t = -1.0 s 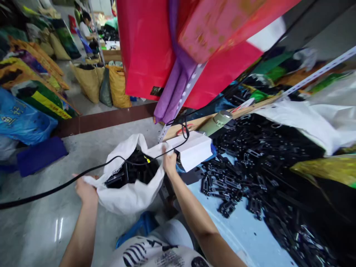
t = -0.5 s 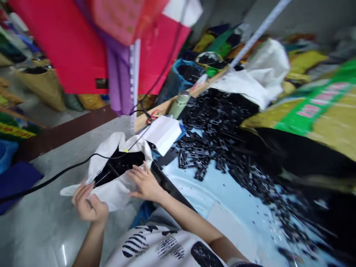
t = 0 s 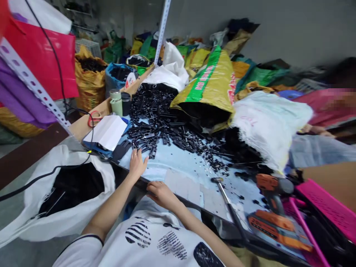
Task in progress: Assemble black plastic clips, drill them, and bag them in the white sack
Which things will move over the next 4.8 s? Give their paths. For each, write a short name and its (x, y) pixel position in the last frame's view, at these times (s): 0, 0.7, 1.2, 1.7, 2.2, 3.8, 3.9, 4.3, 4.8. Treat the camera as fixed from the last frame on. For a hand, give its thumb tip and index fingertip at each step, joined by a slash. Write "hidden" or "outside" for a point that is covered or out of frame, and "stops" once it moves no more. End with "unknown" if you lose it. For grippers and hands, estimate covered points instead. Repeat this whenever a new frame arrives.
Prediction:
yellow sack with green stripe: (209, 88) (209, 88) (209, 88) (219, 85) (218, 93) hidden (216, 93) stops
long black plastic clip housing: hidden hidden hidden hidden hidden (204, 183) (205, 186) (200, 188) (201, 166)
left hand: (146, 156)/(140, 149) (167, 153)/(160, 144) (151, 167)/(147, 156) stops
right hand: (148, 196)/(146, 192) (183, 205)/(180, 200) (183, 115)/(183, 116) (214, 98)/(211, 102) (203, 113)/(206, 116) (204, 190)/(208, 194) (205, 192)/(209, 195) (203, 194)/(204, 193) (205, 171)/(200, 168)

